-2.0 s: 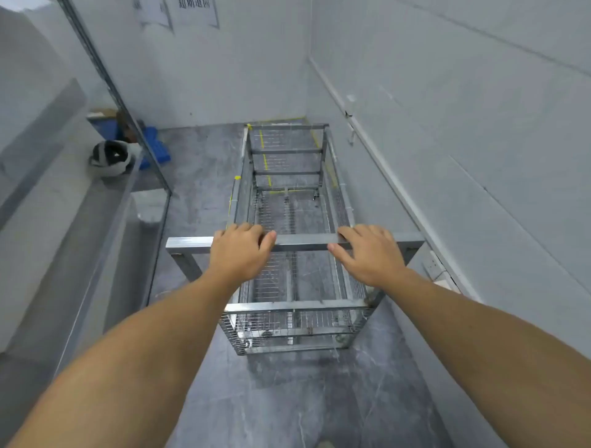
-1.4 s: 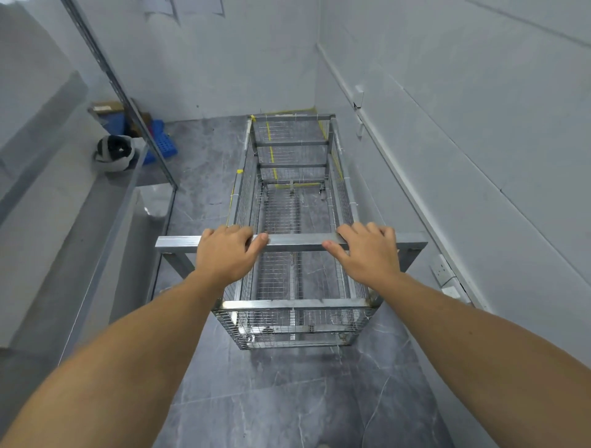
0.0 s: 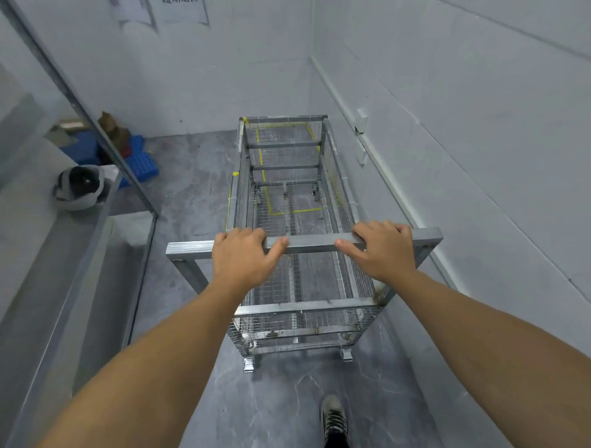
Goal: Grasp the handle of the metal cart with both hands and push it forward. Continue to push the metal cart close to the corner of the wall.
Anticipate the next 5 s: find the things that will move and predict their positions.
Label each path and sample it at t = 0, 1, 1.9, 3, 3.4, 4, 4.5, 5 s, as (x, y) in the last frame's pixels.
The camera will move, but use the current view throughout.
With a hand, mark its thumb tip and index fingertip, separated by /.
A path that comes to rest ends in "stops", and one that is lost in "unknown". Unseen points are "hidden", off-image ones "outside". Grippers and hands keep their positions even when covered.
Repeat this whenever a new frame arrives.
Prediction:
metal wire cage cart: (291, 245) (303, 152) (298, 100) (275, 68) (284, 68) (286, 74) (278, 84) (279, 77)
left hand: (283, 237)/(259, 254) (294, 149)/(275, 159) (290, 94)/(274, 105) (265, 62)/(253, 72) (274, 62)/(263, 73) (274, 70)/(262, 80) (264, 80)/(251, 89) (271, 73)/(259, 80)
right hand: (339, 238)/(357, 244) (332, 146)/(341, 152) (319, 96)/(327, 102) (290, 63)/(298, 70) (307, 65)/(317, 71) (308, 69)/(318, 77) (301, 79)/(312, 89) (305, 70)/(316, 78)

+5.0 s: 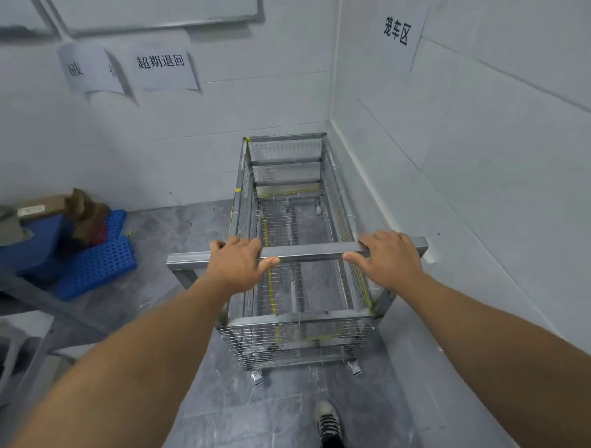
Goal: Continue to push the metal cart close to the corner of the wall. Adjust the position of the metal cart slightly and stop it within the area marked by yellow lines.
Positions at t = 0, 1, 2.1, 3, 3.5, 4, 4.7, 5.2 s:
metal wire cage cart: (294, 256) (291, 198) (303, 195) (305, 196) (307, 195) (311, 194) (297, 196) (299, 195)
left hand: (277, 256)/(254, 259) (281, 195)/(260, 203) (287, 184)/(278, 189) (289, 184)/(281, 191) (291, 187)/(281, 194) (298, 193)/(276, 199) (291, 197)/(270, 200) (291, 197)/(270, 201)
right hand: (346, 251)/(363, 247) (334, 184)/(349, 192) (339, 178)/(341, 189) (338, 181)/(341, 186) (335, 188)/(344, 189) stops

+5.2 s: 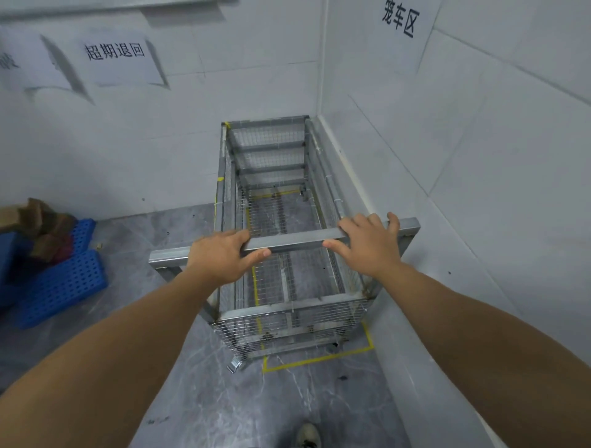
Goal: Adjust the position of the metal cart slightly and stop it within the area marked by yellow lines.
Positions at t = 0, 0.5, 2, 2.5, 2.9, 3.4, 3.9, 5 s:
metal wire cage cart: (280, 243) (284, 244) (280, 243) (275, 243) (295, 243) (325, 243) (330, 232) (335, 231)
left hand: (269, 250)/(242, 250) (269, 250)/(245, 247) (264, 250)/(241, 248) (260, 251)/(237, 247) (272, 252)/(248, 250) (310, 253)/(283, 252) (319, 240)/(294, 239) (315, 241)/(291, 241)
right hand: (325, 238)/(341, 233) (309, 240)/(318, 235) (309, 240)/(315, 234) (312, 246)/(320, 236) (324, 245)/(330, 235) (360, 244)/(365, 234) (365, 231)/(372, 223) (389, 225)/(404, 219)

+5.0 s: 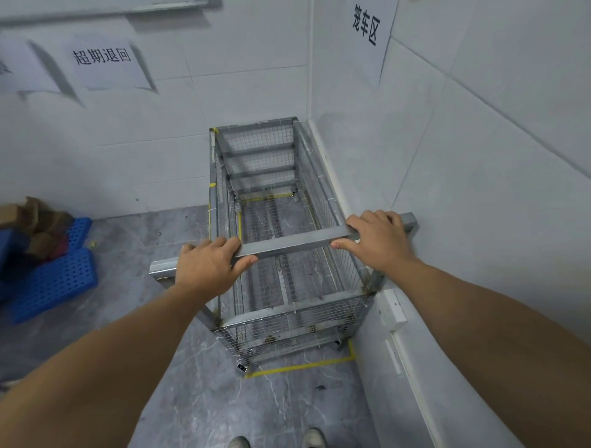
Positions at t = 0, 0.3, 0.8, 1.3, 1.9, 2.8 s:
left hand: (254, 256)/(234, 254) (255, 257)/(233, 255) (252, 256)/(231, 254) (253, 250)/(242, 232) (253, 249)/(240, 227) (252, 250)/(233, 251)
right hand: (332, 242)/(353, 234) (333, 243)/(354, 237) (331, 246)/(353, 241) (333, 237)/(349, 233) (308, 241)/(313, 224) (305, 243)/(317, 235)

